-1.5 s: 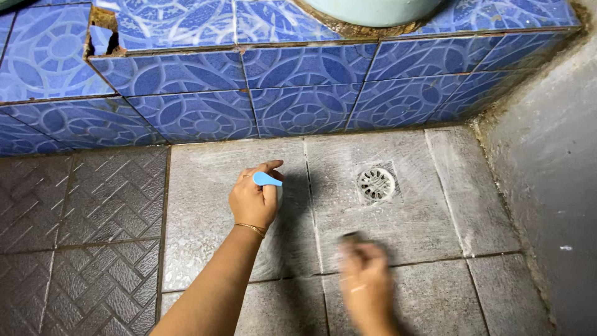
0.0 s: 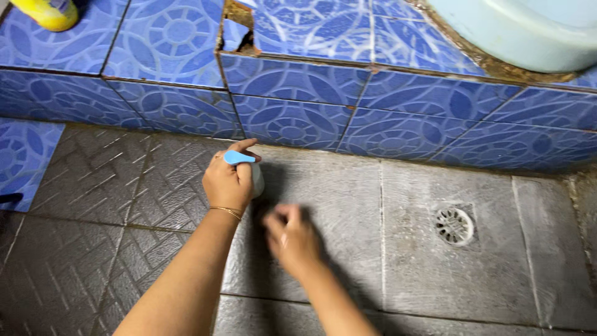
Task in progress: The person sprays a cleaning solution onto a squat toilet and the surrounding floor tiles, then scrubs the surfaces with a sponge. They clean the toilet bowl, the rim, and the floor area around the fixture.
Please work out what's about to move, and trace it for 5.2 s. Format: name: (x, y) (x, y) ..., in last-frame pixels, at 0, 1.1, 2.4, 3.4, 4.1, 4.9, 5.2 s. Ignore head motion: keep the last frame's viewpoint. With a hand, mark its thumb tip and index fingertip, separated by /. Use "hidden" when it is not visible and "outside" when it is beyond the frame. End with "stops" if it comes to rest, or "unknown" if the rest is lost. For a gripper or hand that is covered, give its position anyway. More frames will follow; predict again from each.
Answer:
white spray bottle with blue nozzle: (247, 172) (235, 164) (201, 186) (202, 191) (204, 196) (216, 201) (258, 209)
small dark scrubbing sponge: (271, 220) (274, 171) (251, 210) (233, 252) (240, 235) (378, 234) (239, 279)
left hand: (243, 157)/(255, 140) (234, 152)/(246, 142) (199, 171)/(214, 168) (201, 176)/(214, 174) (197, 181)/(213, 174) (212, 188)/(230, 181) (255, 196)/(268, 193)
right hand: (276, 219)/(277, 212) (277, 186)/(277, 168) (257, 223)/(244, 207) (240, 263)/(225, 253) (244, 237)/(251, 237) (352, 230)/(348, 242) (250, 274)/(258, 260)

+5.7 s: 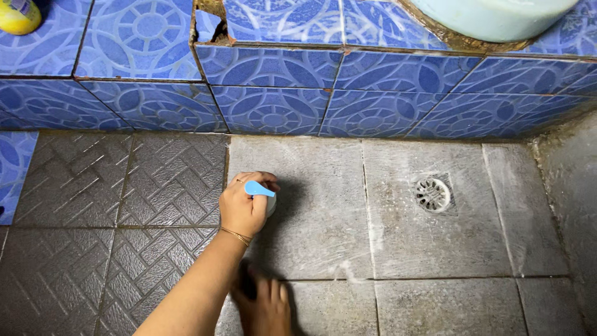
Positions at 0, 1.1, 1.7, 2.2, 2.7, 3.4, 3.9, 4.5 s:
white spray bottle with blue nozzle: (264, 198) (282, 195) (283, 194) (286, 194) (291, 199) (368, 247) (419, 305) (426, 318)
small dark scrubbing sponge: (246, 280) (316, 213) (371, 158) (395, 174) (379, 171) (387, 249) (430, 265) (508, 266)
left hand: (263, 185)/(273, 183) (282, 181)/(292, 182) (283, 181)/(292, 180) (284, 183)/(293, 183) (290, 187)/(299, 187) (370, 236)/(375, 231) (422, 293)/(429, 286) (428, 303)/(435, 301)
right hand: (262, 281)/(273, 255) (315, 216)/(318, 210) (354, 170)/(363, 166) (382, 193)/(390, 172) (364, 194)/(370, 174) (389, 261)/(390, 249) (444, 264)/(456, 264) (499, 277)/(522, 276)

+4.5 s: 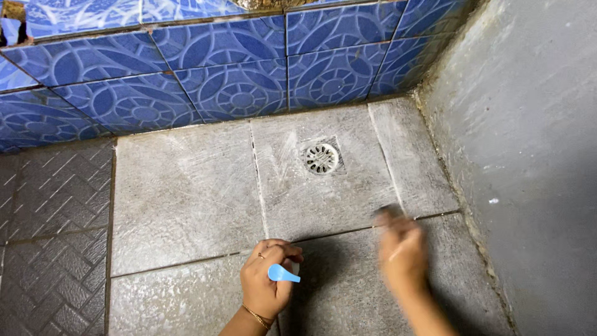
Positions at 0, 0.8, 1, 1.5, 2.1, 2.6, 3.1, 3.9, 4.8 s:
white spray bottle with blue nozzle: (285, 273) (322, 260) (329, 253) (344, 244) (262, 251) (181, 276) (138, 285) (129, 276) (124, 275)
small dark scrubbing sponge: (389, 217) (360, 229) (432, 168) (433, 183) (341, 195) (280, 213) (278, 205) (236, 166) (296, 174)
left hand: (285, 260)/(295, 257) (326, 249)/(331, 243) (334, 243)/(337, 240) (348, 236)/(351, 233) (263, 242)/(270, 234) (179, 262)/(191, 252) (139, 272)/(150, 262) (131, 266)/(138, 262) (127, 262)/(135, 261)
right hand: (381, 228)/(403, 223) (359, 238)/(366, 225) (414, 182)/(424, 167) (414, 201)/(422, 187) (337, 200)/(351, 202) (275, 229)/(273, 209) (247, 213)/(274, 214) (213, 175)/(239, 171) (287, 178)/(305, 185)

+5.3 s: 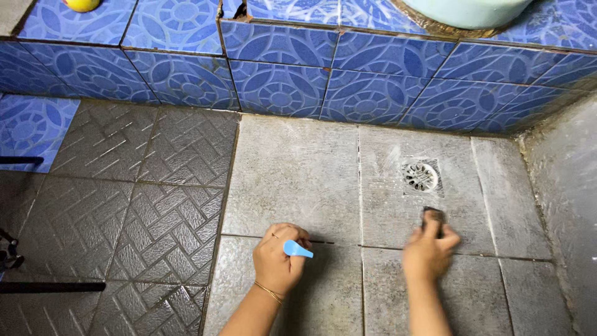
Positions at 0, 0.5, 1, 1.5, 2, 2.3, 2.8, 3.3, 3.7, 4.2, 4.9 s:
white spray bottle with blue nozzle: (297, 250) (307, 256) (318, 270) (318, 271) (323, 233) (327, 209) (329, 208) (302, 198) (225, 209) (242, 224) (322, 252)
small dark scrubbing sponge: (433, 219) (463, 236) (463, 239) (520, 246) (357, 172) (363, 179) (367, 196) (321, 142) (267, 252) (263, 270) (354, 282)
left hand: (301, 242)/(304, 242) (313, 251)/(316, 251) (324, 262)/(328, 263) (323, 262)/(326, 264) (328, 226)/(330, 227) (332, 204)/(334, 204) (334, 200)/(336, 200) (304, 189)/(308, 190) (222, 196)/(232, 195) (242, 213)/(250, 212) (325, 244)/(331, 243)
right hand: (423, 216)/(436, 209) (434, 226)/(460, 231) (444, 234)/(467, 243) (495, 216)/(508, 235) (356, 182)/(361, 168) (358, 189)/(356, 172) (359, 209)/(358, 188) (314, 162)/(313, 144) (271, 262)/(270, 246) (270, 262)/(287, 244) (365, 286)/(375, 284)

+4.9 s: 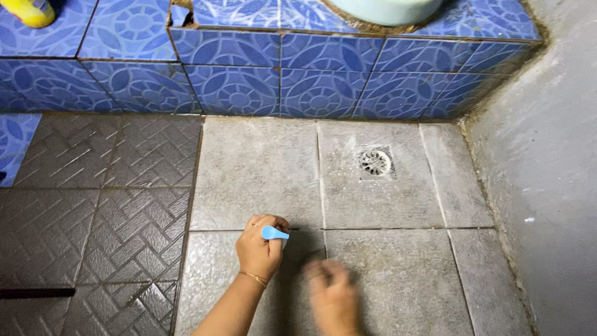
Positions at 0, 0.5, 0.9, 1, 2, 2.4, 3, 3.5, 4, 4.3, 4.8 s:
white spray bottle with blue nozzle: (276, 237) (324, 241) (335, 244) (336, 244) (302, 198) (275, 187) (241, 198) (239, 198) (240, 199) (241, 201) (239, 204)
small dark scrubbing sponge: (315, 267) (337, 266) (418, 227) (355, 233) (388, 203) (412, 190) (364, 180) (362, 187) (349, 171) (292, 191) (258, 247)
left hand: (278, 229)/(285, 229) (326, 231)/(331, 233) (338, 236)/(342, 236) (341, 236)/(343, 237) (303, 191)/(311, 188) (276, 181)/(283, 179) (242, 190)/(248, 190) (241, 190)/(245, 192) (241, 193)/(246, 193) (243, 194)/(246, 195) (241, 198)/(246, 199)
right hand: (325, 269)/(336, 267) (348, 260)/(359, 251) (404, 227)/(412, 240) (368, 235)/(374, 232) (372, 218)/(379, 204) (389, 196)/(397, 190) (344, 193)/(349, 178) (337, 199)/(351, 188) (324, 169)/(348, 171) (295, 189)/(311, 188) (272, 242)/(285, 229)

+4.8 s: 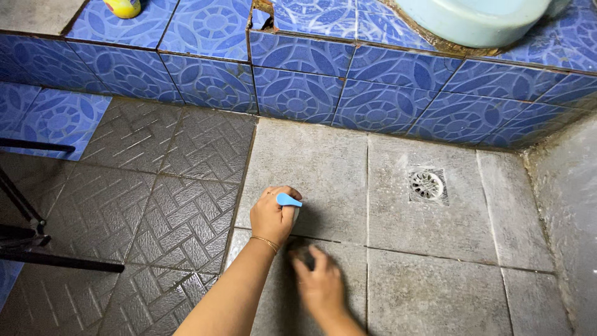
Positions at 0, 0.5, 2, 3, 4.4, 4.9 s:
white spray bottle with blue nozzle: (289, 206) (296, 242) (368, 268) (356, 262) (315, 238) (246, 208)
small dark scrubbing sponge: (298, 251) (379, 248) (542, 289) (539, 226) (328, 185) (349, 197)
left hand: (292, 201)/(297, 202) (298, 234)/(305, 232) (372, 262)/(375, 262) (355, 259)/(358, 264) (318, 227)/(318, 229) (247, 199)/(251, 200)
right hand: (314, 249)/(326, 237) (379, 257)/(389, 267) (516, 294)/(530, 296) (520, 225)/(527, 216) (329, 200)/(325, 185) (347, 210)/(356, 205)

